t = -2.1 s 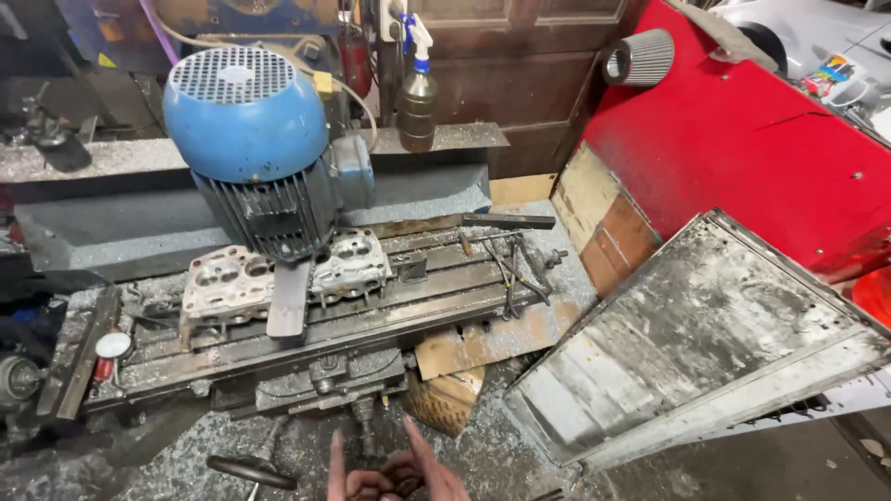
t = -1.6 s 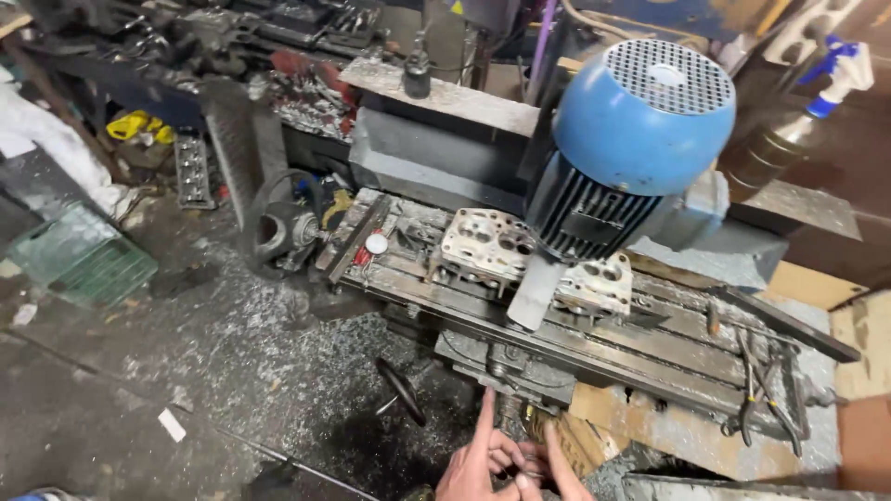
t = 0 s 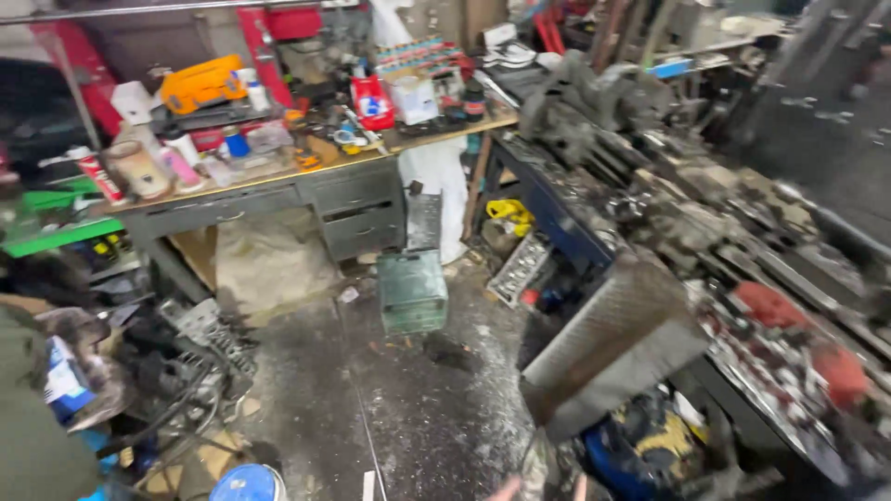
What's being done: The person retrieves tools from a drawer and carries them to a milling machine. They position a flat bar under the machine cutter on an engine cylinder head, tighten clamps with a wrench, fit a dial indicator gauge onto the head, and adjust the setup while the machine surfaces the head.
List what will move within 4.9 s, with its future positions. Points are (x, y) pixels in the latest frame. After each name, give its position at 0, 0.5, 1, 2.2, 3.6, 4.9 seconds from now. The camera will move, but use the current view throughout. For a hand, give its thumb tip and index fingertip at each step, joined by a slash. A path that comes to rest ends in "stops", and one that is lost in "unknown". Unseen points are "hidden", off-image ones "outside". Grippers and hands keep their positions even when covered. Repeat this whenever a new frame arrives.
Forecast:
stainless steel thermos: hidden hidden (341, 108) (341, 108) (341, 134) (376, 204)
red plastic bag with blue and white label: (372, 103) (372, 103) (372, 103) (372, 103) (372, 103) (394, 102)

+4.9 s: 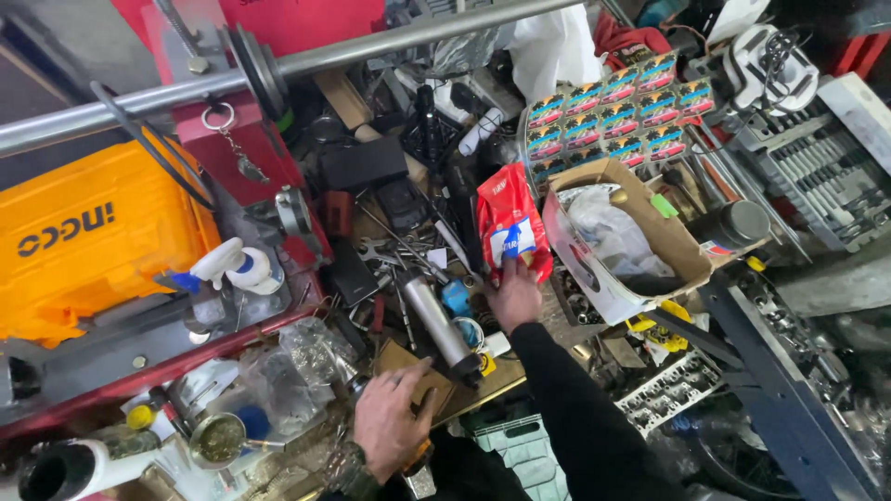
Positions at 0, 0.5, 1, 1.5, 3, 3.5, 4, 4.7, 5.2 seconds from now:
red plastic bag with blue and white label: (511, 227) (633, 127) (527, 195) (427, 283) (510, 360) stops
open white cardboard box: (622, 239) (622, 239) (622, 239) (622, 239) (749, 241) (701, 204) (688, 328) stops
left hand: (433, 393)/(423, 358) (432, 386)/(424, 356) (432, 386)/(425, 360) (430, 395)/(425, 369) (464, 371)/(467, 338) unknown
right hand: (487, 281)/(503, 260) (584, 227)/(591, 221) (513, 284)/(515, 277) (477, 332)/(491, 311) (750, 321)/(766, 319) (651, 292)/(675, 281) (420, 463)/(417, 445) (406, 476)/(398, 440) outside

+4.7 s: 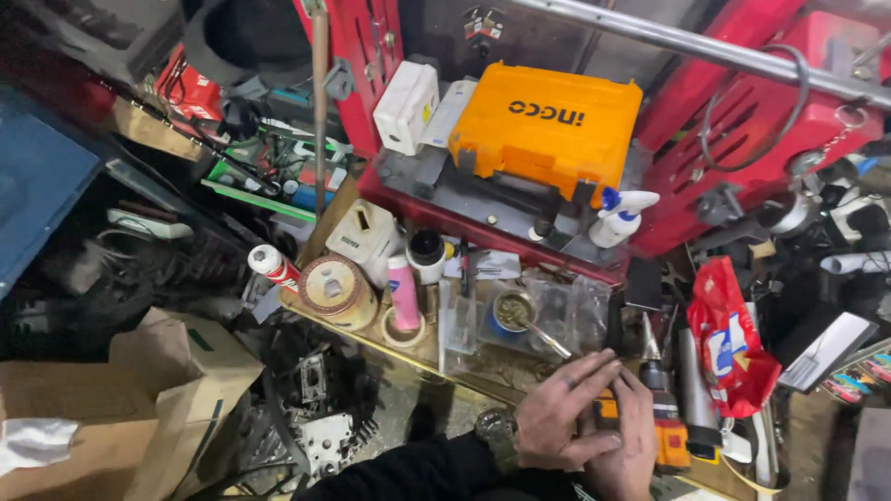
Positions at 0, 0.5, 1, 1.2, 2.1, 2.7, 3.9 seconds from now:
stack of masking tape rolls: (336, 291) (358, 336) (392, 359) (396, 362) hidden hidden hidden
left hand: (618, 446)/(610, 366) (402, 366)/(358, 335) (437, 398)/(398, 352) (440, 404)/(402, 359) (532, 464)/(558, 475) outside outside
right hand: (584, 407)/(612, 375) (475, 491)/(469, 430) (464, 465)/(466, 399) (460, 483)/(454, 417) outside outside outside

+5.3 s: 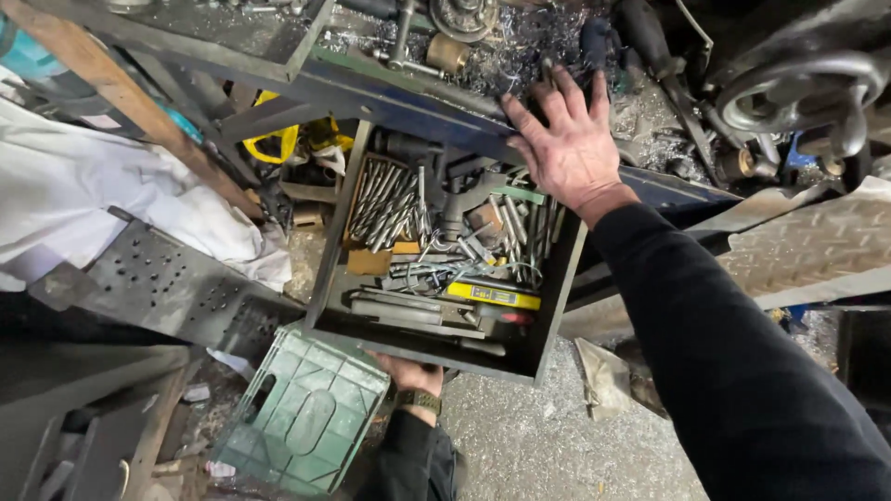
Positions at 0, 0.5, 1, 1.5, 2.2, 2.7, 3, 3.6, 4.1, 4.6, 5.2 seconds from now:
metal tool drawer with drill bits: (443, 253) (440, 222) (455, 219) (448, 238) (456, 232) (445, 239) (449, 244) (484, 197) (447, 186) hidden hidden
steel checker plate: (794, 248) (794, 248) (794, 248) (794, 248) (794, 248) (794, 248) (794, 248) (794, 248) (794, 248) (794, 248) outside
left hand: (365, 348)/(402, 317) (366, 323)/(401, 336) (370, 317)/(405, 294) (368, 328)/(408, 303) (364, 326)/(403, 299) (363, 335)/(405, 311) (361, 342)/(409, 322) (396, 242)/(443, 228) (436, 189)/(456, 198) (593, 259)/(611, 263) (820, 274)/(841, 208)
right hand: (509, 144)/(504, 96) (509, 104)/(504, 59) (504, 320)/(518, 278) (489, 365)/(501, 312) (484, 358)/(502, 305) (485, 369)/(501, 314) (488, 383)/(504, 327) (564, 261)/(605, 202) (568, 239)/(592, 170) outside outside

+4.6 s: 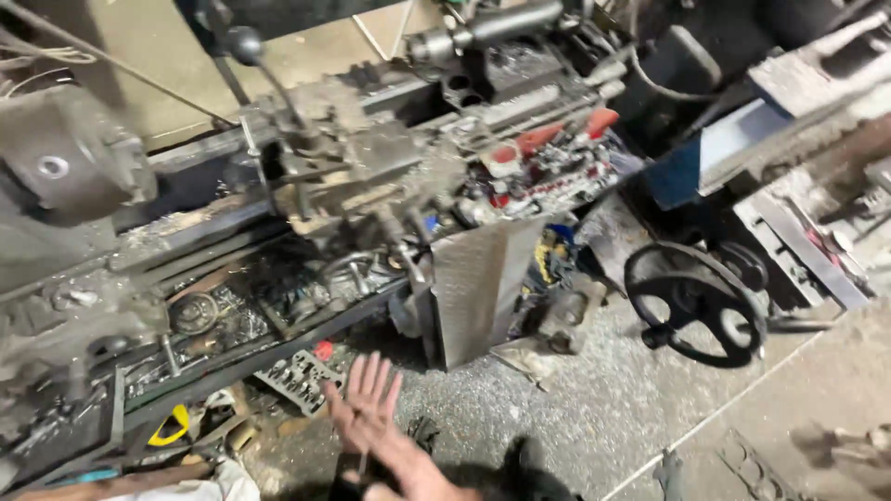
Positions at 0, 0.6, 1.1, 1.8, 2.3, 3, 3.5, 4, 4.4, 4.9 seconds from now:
steel checker plate: (476, 289) (470, 312) (484, 334) (456, 322) (431, 273) stops
T-handle wrench with orange bit: hidden hidden hidden hidden outside outside outside outside outside (635, 279)
left hand: (330, 381)/(363, 355) (453, 280)/(429, 248) (483, 337)/(481, 331) (444, 297)/(442, 281) (501, 295)/(493, 268) (467, 149)/(446, 83) (399, 134)/(338, 81) (390, 145)/(335, 96) (393, 152)/(331, 98) (566, 195)/(563, 188)
right hand: (368, 485)/(359, 414) (509, 339)/(507, 319) (543, 350)/(534, 314) (487, 297)/(479, 268) (524, 331)/(518, 291) (496, 169)/(493, 100) outside outside outside (631, 291)/(621, 278)

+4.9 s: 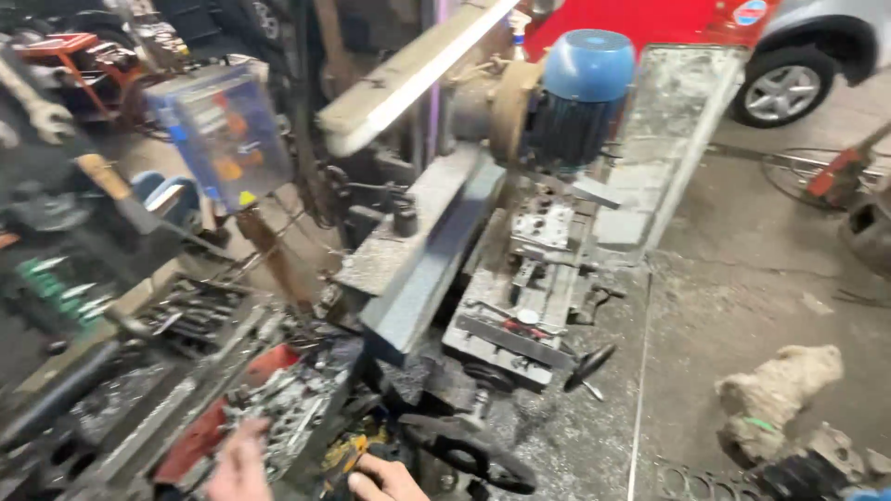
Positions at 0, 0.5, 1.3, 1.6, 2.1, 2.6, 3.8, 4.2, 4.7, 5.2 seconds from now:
T-handle wrench with orange bit: (348, 466) (613, 349) (604, 177) (586, 168) (580, 171) (571, 171) (554, 165) (572, 169) (568, 173) (562, 174)
left hand: (250, 439)/(250, 429) (582, 368)/(581, 365) (545, 176)/(543, 179) (557, 165)/(549, 162) (556, 174)/(541, 175) (547, 172)/(537, 172) (549, 167)/(535, 168) stops
right hand: (350, 480)/(342, 470) (604, 362)/(598, 364) (591, 157)/(588, 162) (569, 154)/(563, 159) (556, 158)/(554, 165) (550, 157)/(550, 164) (552, 166)/(546, 167) (559, 163)/(564, 176) (563, 171)/(557, 176) (575, 186)/(574, 187)

